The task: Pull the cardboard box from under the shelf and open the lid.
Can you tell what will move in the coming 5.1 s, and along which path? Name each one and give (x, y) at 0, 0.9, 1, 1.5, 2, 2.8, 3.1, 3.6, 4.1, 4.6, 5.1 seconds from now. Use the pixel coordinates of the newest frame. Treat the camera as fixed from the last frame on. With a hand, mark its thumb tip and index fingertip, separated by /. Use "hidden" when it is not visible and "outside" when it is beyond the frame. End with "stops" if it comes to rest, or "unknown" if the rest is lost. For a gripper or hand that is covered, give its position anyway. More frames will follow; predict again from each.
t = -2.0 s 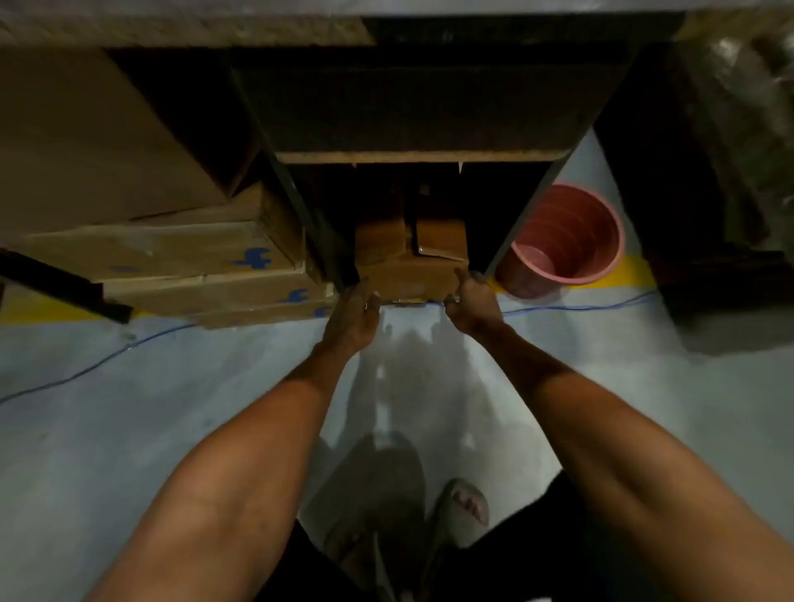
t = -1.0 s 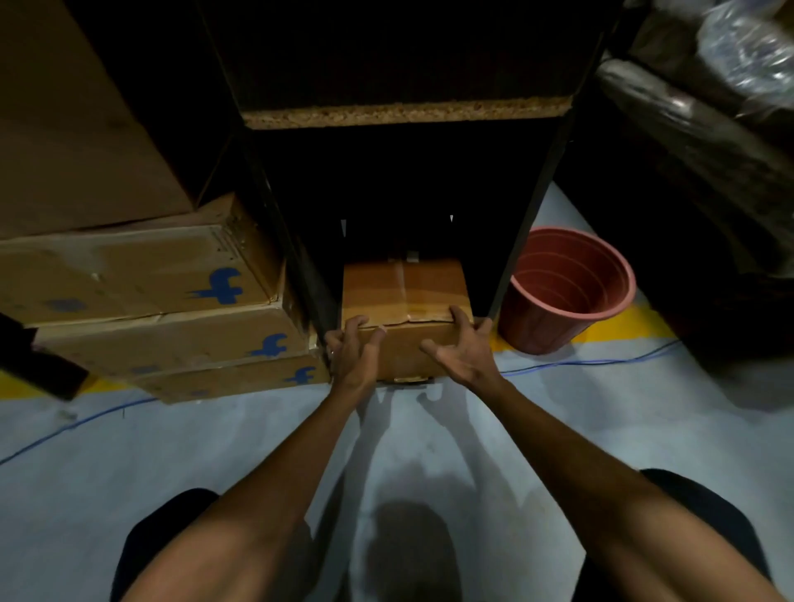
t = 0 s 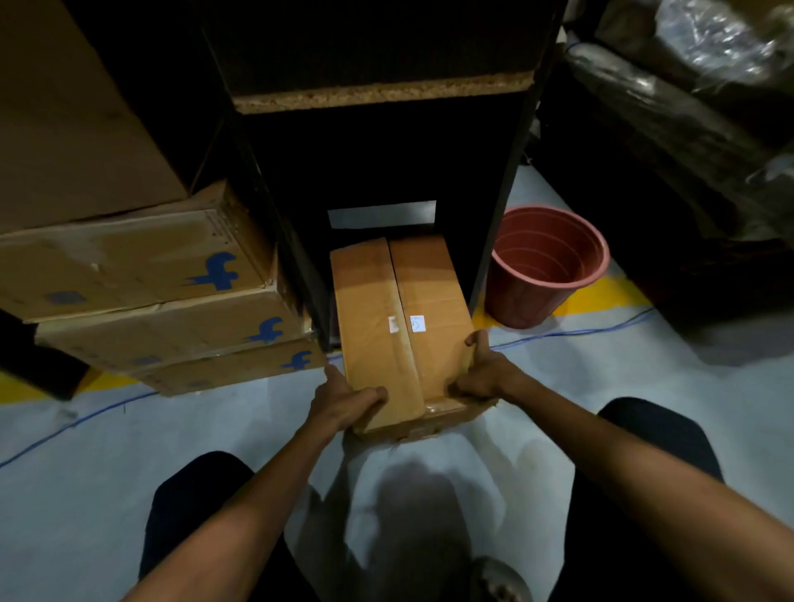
brown cardboard box: (407, 333) (417, 377) (419, 387) (427, 411) (430, 389) (417, 389) (414, 392) (418, 394) (429, 394) stops
left hand: (390, 391)/(342, 374) (399, 393)/(353, 343) (400, 398)/(353, 349) (433, 418)/(369, 368) (424, 394)/(368, 347) (361, 386)/(350, 333) (330, 400)/(313, 364) (362, 387)/(346, 355) (388, 380)/(368, 345) (391, 384)/(369, 345) (395, 377)/(382, 340)
right hand: (452, 387)/(472, 347) (429, 387)/(461, 329) (431, 398)/(462, 336) (433, 389)/(469, 355) (427, 392)/(454, 346) (422, 390)/(429, 334) (417, 395)/(424, 343) (438, 386)/(440, 327) (493, 365)/(513, 313) (496, 374)/(516, 348) (474, 356)/(498, 354)

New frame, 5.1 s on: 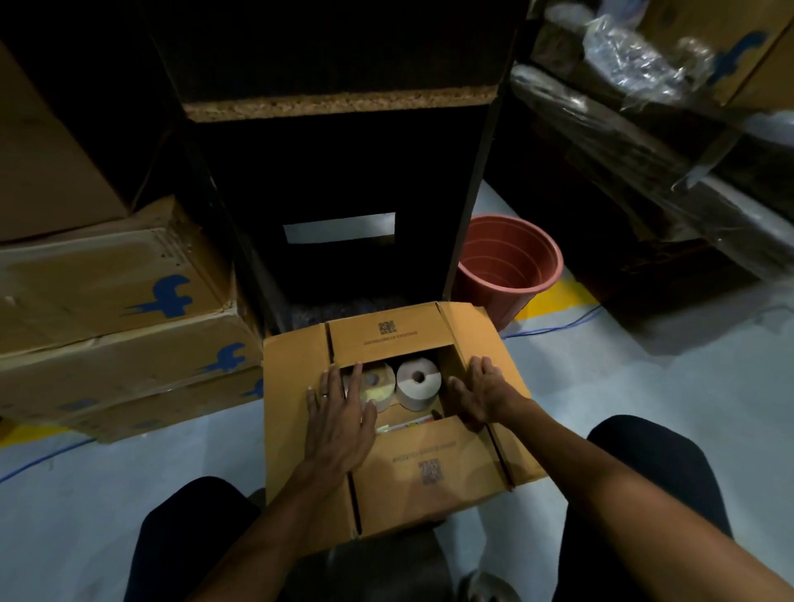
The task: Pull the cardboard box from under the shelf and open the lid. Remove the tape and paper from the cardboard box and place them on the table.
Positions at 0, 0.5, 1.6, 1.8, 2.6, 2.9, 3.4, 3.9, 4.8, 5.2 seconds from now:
left hand: (373, 397)/(356, 359) (367, 344)/(341, 306) (374, 346)/(345, 316) (377, 348)/(354, 318) (351, 364)/(327, 334) (351, 368)/(325, 336) (351, 374)/(327, 340) (374, 392)/(372, 361) (387, 404)/(380, 348) (384, 407)/(382, 354)
right hand: (451, 368)/(471, 364) (435, 387)/(456, 355) (436, 392)/(449, 404) (433, 389)/(452, 394) (469, 529)/(436, 464) (471, 537)/(434, 446) (469, 499)/(425, 438) (427, 458)/(423, 402) (417, 410)/(398, 363) (424, 411)/(403, 370)

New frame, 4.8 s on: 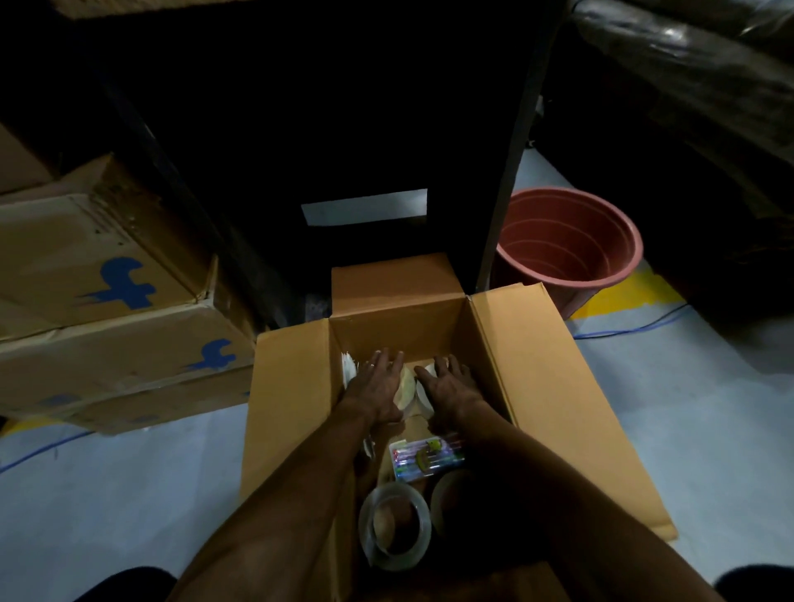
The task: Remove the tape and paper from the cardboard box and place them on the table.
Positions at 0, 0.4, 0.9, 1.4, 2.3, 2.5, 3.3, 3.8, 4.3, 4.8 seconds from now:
yellow label roll: (393, 389) (395, 388) (399, 389) (396, 342) hidden hidden hidden hidden hidden hidden
white label roll: (437, 390) (438, 394) (447, 407) (469, 362) hidden hidden hidden outside hidden hidden
left hand: (403, 417)/(397, 348) (399, 420)/(400, 355) (419, 415)/(406, 360) (413, 372)/(400, 299) unknown
right hand: (439, 427)/(419, 367) (448, 429)/(425, 376) (454, 433)/(433, 378) (472, 398)/(452, 313) unknown

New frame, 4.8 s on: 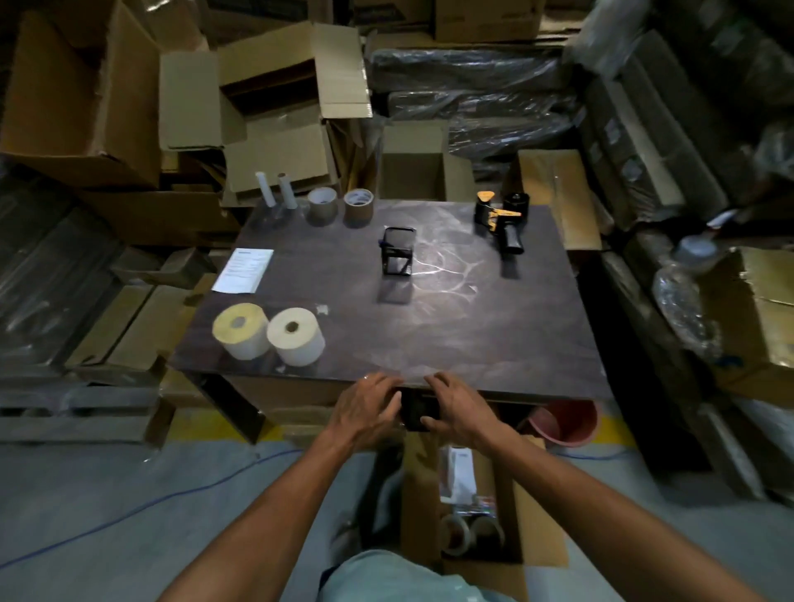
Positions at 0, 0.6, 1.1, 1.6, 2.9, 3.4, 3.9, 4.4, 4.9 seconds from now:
clear tape roll with white core: (454, 535) (454, 535) (454, 535) (454, 535) (457, 532) (460, 532) (460, 519) (467, 508) (493, 517)
clear tape roll with brown core: (486, 534) (486, 534) (486, 534) (486, 534) (485, 534) (487, 534) (485, 517) (496, 506) (536, 517)
left hand: (406, 396)/(405, 388) (509, 530)/(502, 512) (482, 545)/(483, 534) (475, 543)/(467, 521) (461, 537)/(458, 519) (460, 540)/(456, 514) (474, 543)/(462, 499) (478, 534)/(465, 485) (511, 556)/(487, 480)
right hand: (426, 422)/(433, 378) (538, 555)/(537, 515) (500, 542)/(505, 528) (480, 536)/(485, 523) (480, 522)/(484, 514) (479, 531)/(484, 515) (483, 535)/(482, 490) (493, 520)/(498, 472) (532, 554)/(530, 476)

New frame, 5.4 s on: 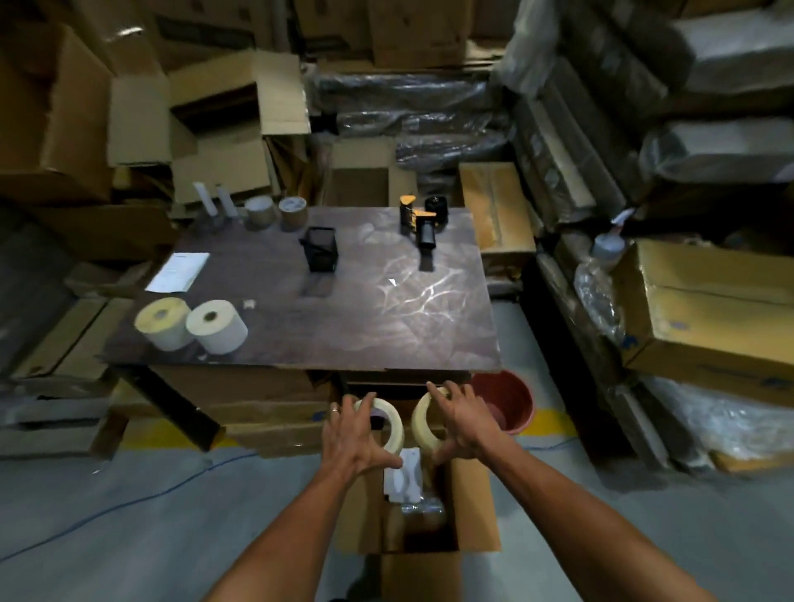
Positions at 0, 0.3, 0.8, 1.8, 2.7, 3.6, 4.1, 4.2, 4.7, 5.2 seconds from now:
clear tape roll with white core: (376, 428) (338, 388) (285, 326) (280, 327) stops
clear tape roll with brown core: (438, 422) (396, 378) (342, 318) (328, 334) stops
left hand: (401, 461)/(371, 393) (365, 415)/(335, 355) (298, 343)/(286, 296) (287, 345)/(280, 300) (346, 416)/(343, 409) (411, 503)/(409, 497) (408, 494)/(404, 484) (407, 493)/(403, 483) (412, 499)/(403, 490) (412, 496)/(403, 489)
right hand: (433, 460)/(429, 377) (397, 408)/(389, 337) (332, 340)/(333, 286) (316, 356)/(319, 303) (386, 412)/(388, 364) (427, 511)/(433, 491) (416, 495)/(421, 482) (416, 493)/(422, 481) (406, 479)/(419, 463) (403, 481)/(418, 466)

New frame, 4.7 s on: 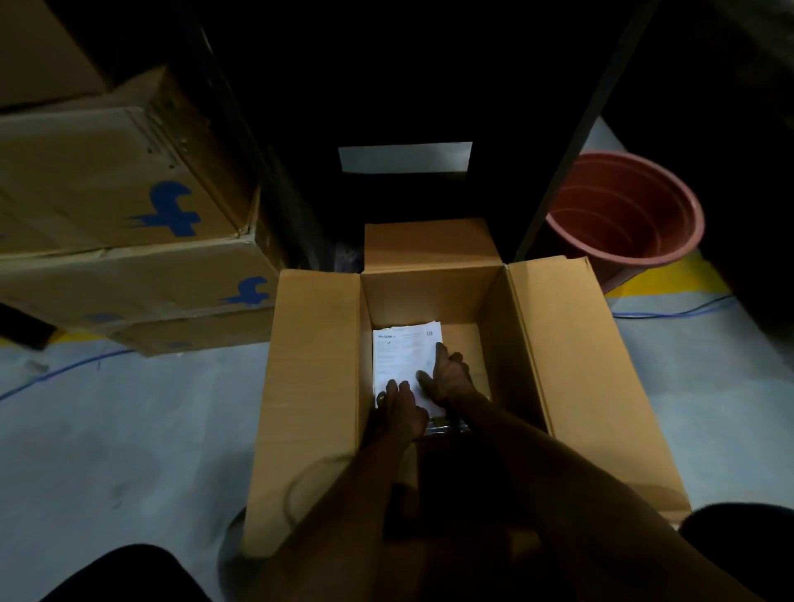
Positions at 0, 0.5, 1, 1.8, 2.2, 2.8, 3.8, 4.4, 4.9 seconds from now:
stack of white paper slips: (408, 367) (407, 367) (421, 365) (454, 344) (446, 325) (454, 278) hidden hidden hidden
left hand: (433, 409)/(412, 394) (433, 403)/(413, 392) (418, 388)/(404, 362) (439, 349)/(426, 338) (436, 356)/(412, 316) (440, 307)/(426, 261) unknown
right hand: (417, 374)/(441, 346) (412, 379)/(439, 350) (439, 370)/(448, 352) (466, 364)/(470, 335) (464, 336)/(462, 322) (481, 291)/(484, 261) unknown

